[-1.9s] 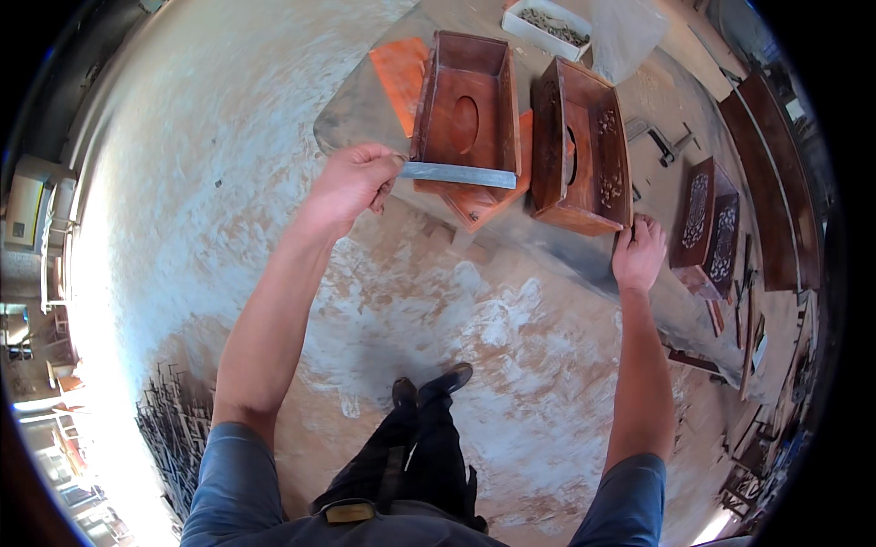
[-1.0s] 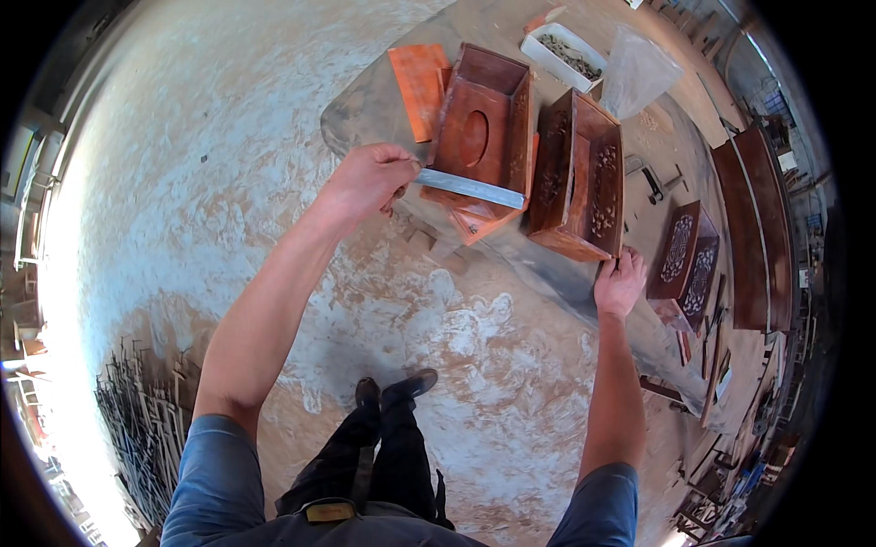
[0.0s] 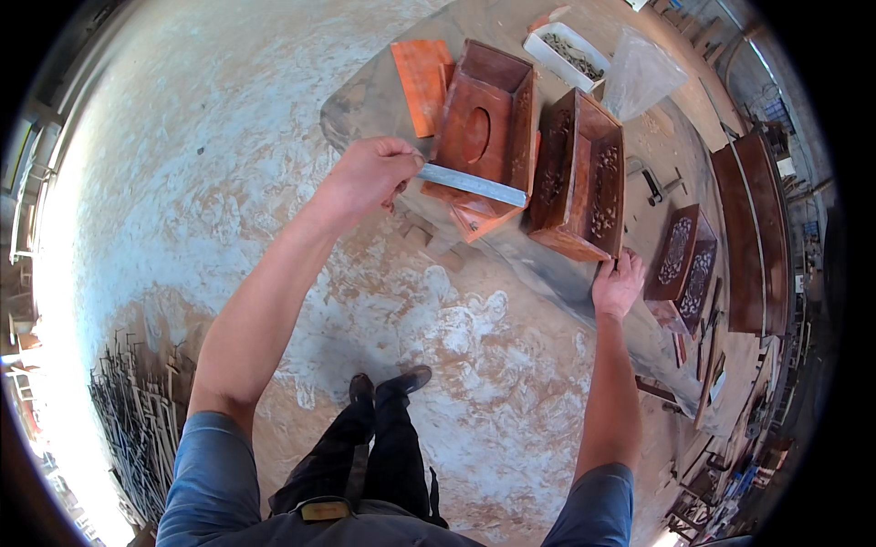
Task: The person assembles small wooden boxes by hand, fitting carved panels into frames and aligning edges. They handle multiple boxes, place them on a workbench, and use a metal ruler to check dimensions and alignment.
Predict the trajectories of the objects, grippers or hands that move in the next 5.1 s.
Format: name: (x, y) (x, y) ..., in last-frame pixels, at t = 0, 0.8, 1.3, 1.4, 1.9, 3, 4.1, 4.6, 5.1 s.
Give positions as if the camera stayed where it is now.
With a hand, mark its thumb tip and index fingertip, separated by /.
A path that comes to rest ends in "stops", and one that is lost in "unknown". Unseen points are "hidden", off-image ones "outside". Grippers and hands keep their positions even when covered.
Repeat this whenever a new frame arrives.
flat metal blade with dark handle: (461, 182) (457, 209) (462, 230) (462, 230) (457, 235) (471, 322) (606, 303) (631, 326) (622, 311)
reddish wooden tissue box: (482, 127) (482, 127) (482, 127) (482, 127) (482, 127) (482, 127) (489, 109) (526, 88) (520, 84)
left hand: (419, 161)/(418, 172) (413, 218)/(415, 226) (432, 259)/(439, 261) (433, 261)/(439, 264) (440, 268)/(443, 270) (457, 368)/(465, 360) (478, 175)/(487, 164) (537, 91)/(538, 92) (536, 71)/(537, 69)

